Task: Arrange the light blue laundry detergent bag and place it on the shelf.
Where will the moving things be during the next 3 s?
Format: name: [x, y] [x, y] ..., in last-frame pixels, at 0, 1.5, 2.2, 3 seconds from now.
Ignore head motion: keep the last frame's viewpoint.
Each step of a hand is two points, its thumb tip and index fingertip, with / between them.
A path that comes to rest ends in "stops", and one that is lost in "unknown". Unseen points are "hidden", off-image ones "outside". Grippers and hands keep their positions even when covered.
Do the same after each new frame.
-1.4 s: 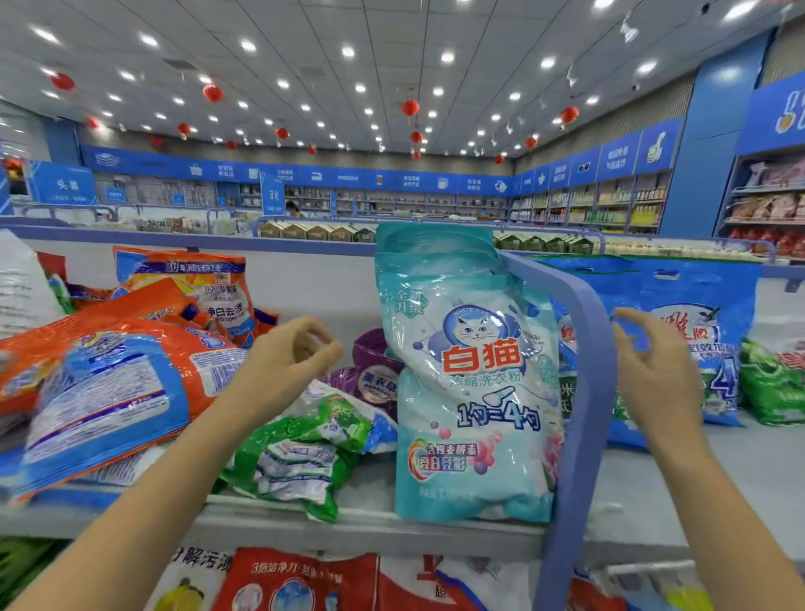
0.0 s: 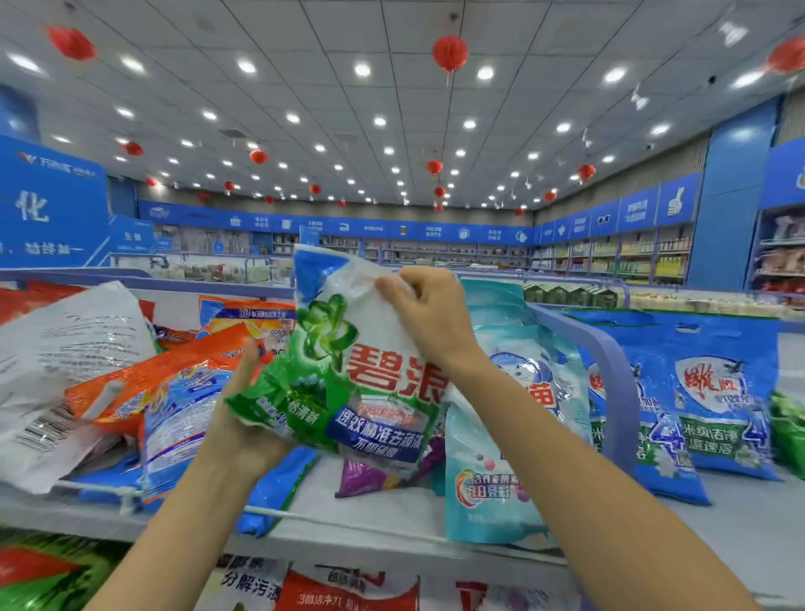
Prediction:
green and white detergent bag: [352, 365] outside outside outside
left hand: [251, 339]/[315, 339] outside outside outside
right hand: [374, 273]/[392, 307] outside outside outside

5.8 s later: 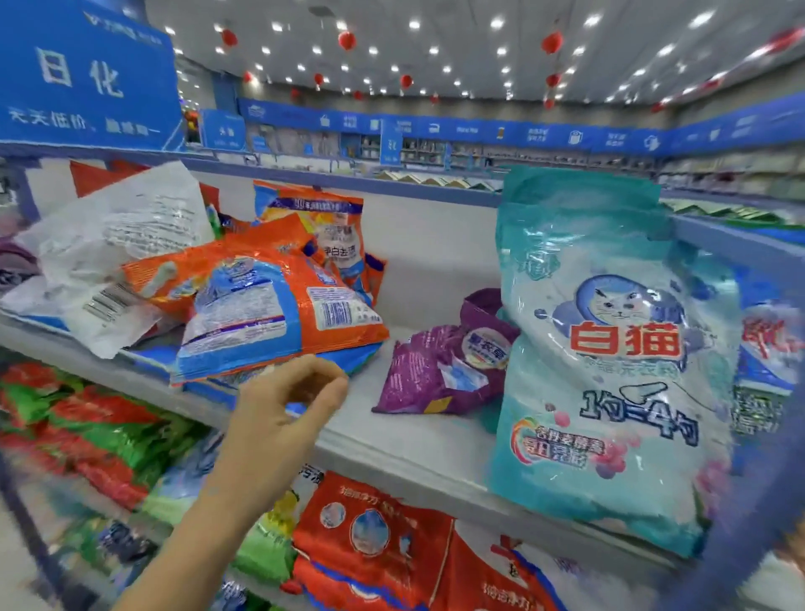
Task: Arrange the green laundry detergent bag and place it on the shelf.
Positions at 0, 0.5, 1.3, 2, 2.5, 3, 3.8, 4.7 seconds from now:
purple lavender detergent bag: [450, 362] [423, 344] [370, 310] [431, 285] outside hidden outside outside

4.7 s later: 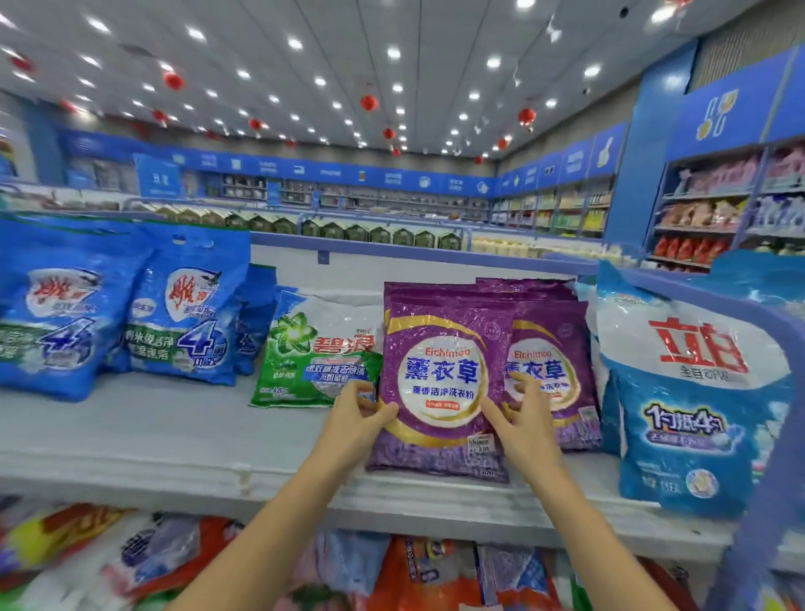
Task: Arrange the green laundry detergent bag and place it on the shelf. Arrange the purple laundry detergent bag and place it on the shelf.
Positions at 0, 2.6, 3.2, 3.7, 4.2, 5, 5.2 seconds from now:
left hand: [395, 403]/[379, 389] outside unknown
right hand: [478, 396]/[504, 369] outside unknown

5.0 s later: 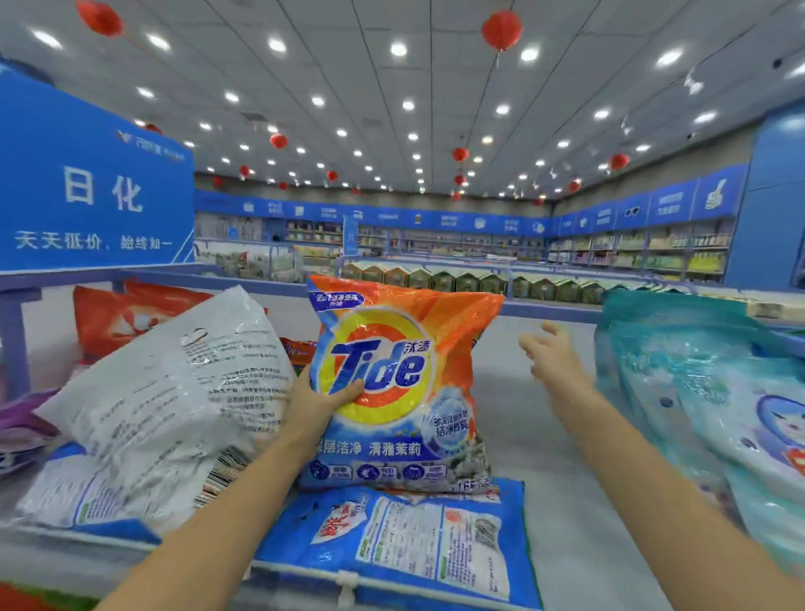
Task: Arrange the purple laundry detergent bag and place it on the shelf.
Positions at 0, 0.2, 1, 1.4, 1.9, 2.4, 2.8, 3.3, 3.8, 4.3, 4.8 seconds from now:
blue Diao detergent bag: [402, 539] [402, 539] [477, 500] [540, 464] [553, 420] [475, 463] [471, 436] [532, 432] outside outside outside
left hand: [365, 386]/[348, 363] [368, 379]/[348, 359] [360, 363]/[348, 362] [364, 369]/[319, 343] [478, 392]/[484, 411] [428, 405]/[440, 415] [408, 405]/[401, 390] [439, 465]/[446, 454] outside outside outside
right hand: [518, 336]/[529, 325] [468, 450]/[466, 443] [500, 441]/[499, 464] [571, 412]/[558, 412] [576, 385]/[557, 388] [548, 405]/[528, 401] [542, 342]/[529, 352] [660, 335]/[639, 356] outside unknown

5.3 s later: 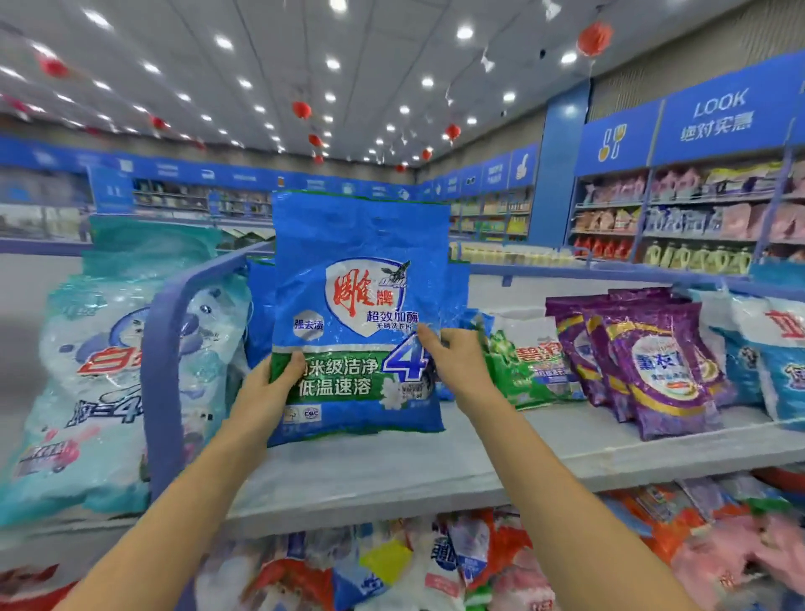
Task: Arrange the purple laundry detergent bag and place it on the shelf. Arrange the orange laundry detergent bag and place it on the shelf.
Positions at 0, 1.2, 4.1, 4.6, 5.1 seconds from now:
blue Diao detergent bag: [360, 317] [341, 369] hidden hidden hidden
left hand: [301, 352]/[307, 359] [278, 382]/[256, 354] unknown
right hand: [417, 323]/[439, 354] [400, 342]/[401, 329] outside unknown

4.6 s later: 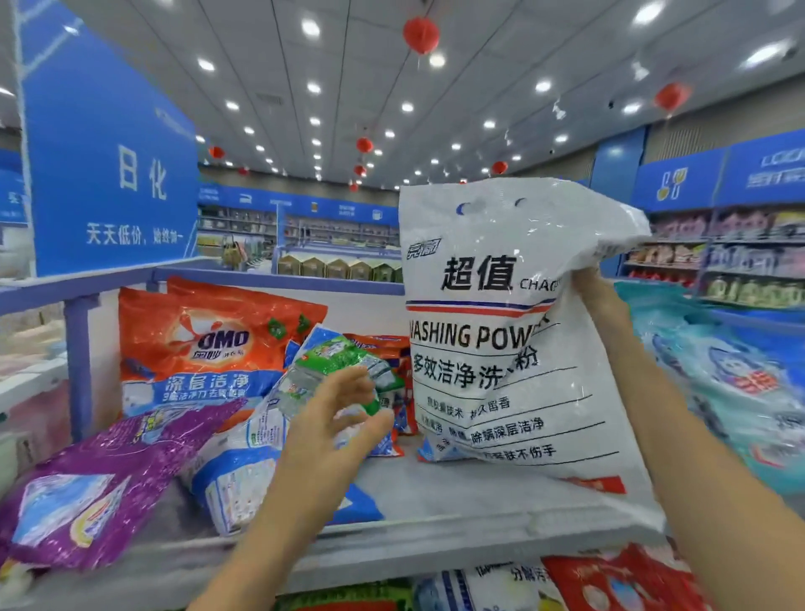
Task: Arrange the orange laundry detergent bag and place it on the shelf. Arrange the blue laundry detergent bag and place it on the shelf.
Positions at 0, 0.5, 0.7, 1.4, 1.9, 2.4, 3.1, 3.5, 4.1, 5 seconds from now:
white washing powder bag: [465, 366] [519, 338] [529, 360] [532, 383] [557, 330] [752, 392] outside outside outside outside
left hand: [402, 411]/[382, 376] [471, 334]/[461, 349] [488, 362]/[473, 374] [515, 482]/[470, 425] [488, 433]/[476, 404] [612, 462]/[627, 484] outside outside outside outside

